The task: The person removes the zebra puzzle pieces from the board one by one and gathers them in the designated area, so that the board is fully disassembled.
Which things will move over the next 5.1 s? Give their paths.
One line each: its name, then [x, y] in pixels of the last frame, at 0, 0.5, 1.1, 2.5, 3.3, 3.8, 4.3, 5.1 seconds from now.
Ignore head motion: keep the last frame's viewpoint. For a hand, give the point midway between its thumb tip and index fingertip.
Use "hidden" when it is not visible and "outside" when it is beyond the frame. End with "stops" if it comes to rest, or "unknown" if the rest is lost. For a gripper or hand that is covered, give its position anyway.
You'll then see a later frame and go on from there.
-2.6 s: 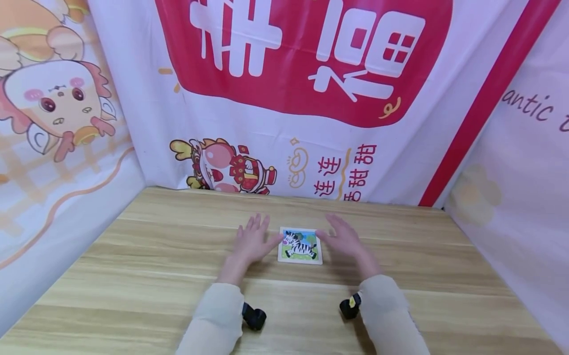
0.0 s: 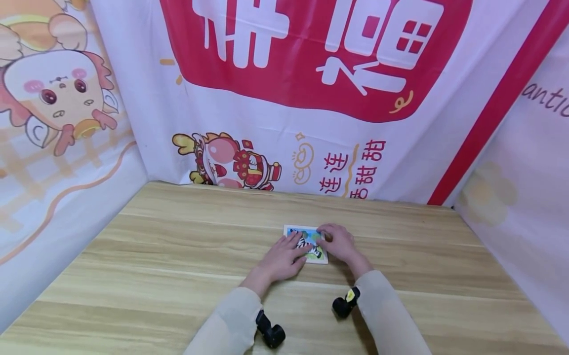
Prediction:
blue and green corner puzzle piece: [317, 237] [317, 236] [317, 236] [317, 233] [350, 226] [377, 229] [392, 236] [393, 242]
right hand: [312, 234] [311, 234] [310, 233] [315, 230] [347, 226] [375, 228] [390, 236] [390, 240]

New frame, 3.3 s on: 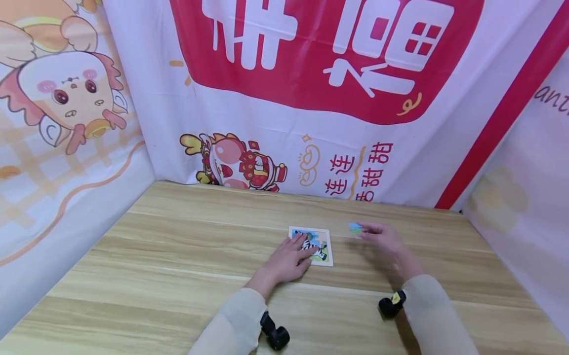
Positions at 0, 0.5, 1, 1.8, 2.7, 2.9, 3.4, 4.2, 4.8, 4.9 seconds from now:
blue and green corner puzzle piece: [356, 228] [383, 231] [399, 239] [400, 245] stops
right hand: [353, 228] [381, 231] [396, 239] [397, 244] [398, 241] [398, 237] [365, 224] [322, 230] [313, 236] [313, 236]

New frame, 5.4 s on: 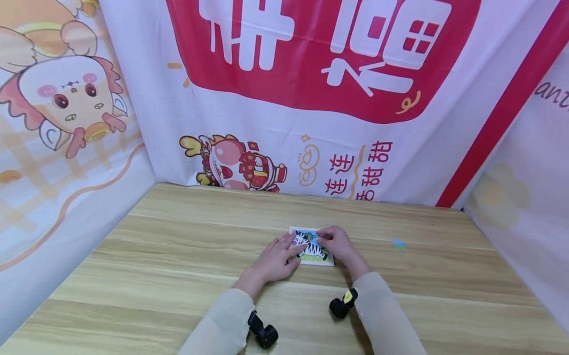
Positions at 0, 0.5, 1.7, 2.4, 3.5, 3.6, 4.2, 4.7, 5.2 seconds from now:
blue puzzle piece with zebra mane: [311, 237] [311, 237] [310, 235] [310, 235] [310, 236] [310, 235] [313, 228] [333, 223] [368, 223]
right hand: [312, 236] [312, 236] [311, 235] [309, 232] [308, 232] [308, 232] [312, 227] [332, 222] [367, 222]

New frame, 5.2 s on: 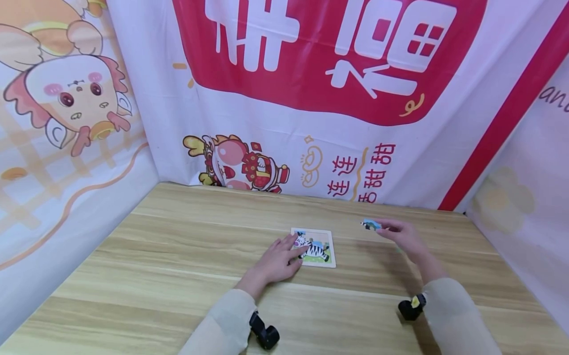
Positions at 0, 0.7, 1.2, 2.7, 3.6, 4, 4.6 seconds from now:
blue puzzle piece with zebra mane: [371, 225] [380, 239] [379, 242] stops
right hand: [370, 224] [380, 238] [379, 241] [378, 237] [335, 226] [312, 229] [301, 236]

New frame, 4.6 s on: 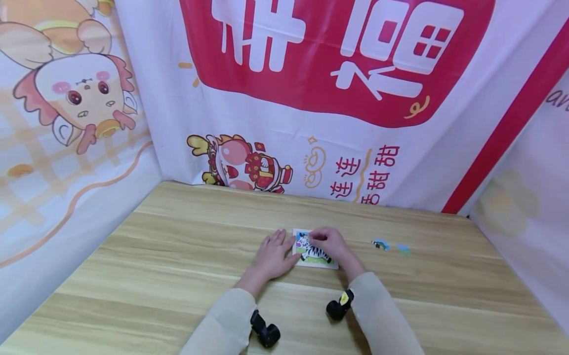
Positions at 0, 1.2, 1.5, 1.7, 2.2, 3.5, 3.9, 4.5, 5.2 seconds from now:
zebra head corner puzzle piece: [303, 239] [303, 237] [303, 237] [303, 237] [303, 236] [320, 226] [346, 224] [362, 232] [358, 239]
right hand: [304, 237] [302, 238] [302, 237] [301, 236] [302, 232] [320, 224] [344, 222] [360, 230] [357, 237]

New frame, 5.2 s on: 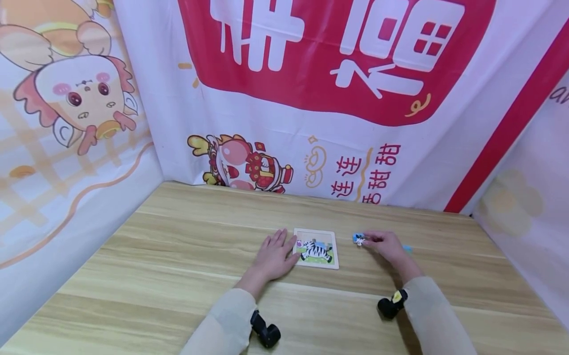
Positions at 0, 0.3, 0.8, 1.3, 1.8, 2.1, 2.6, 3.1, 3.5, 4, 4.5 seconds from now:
right hand: [358, 237] [358, 238] [358, 237] [358, 235] [347, 234] [338, 237] [327, 245] stops

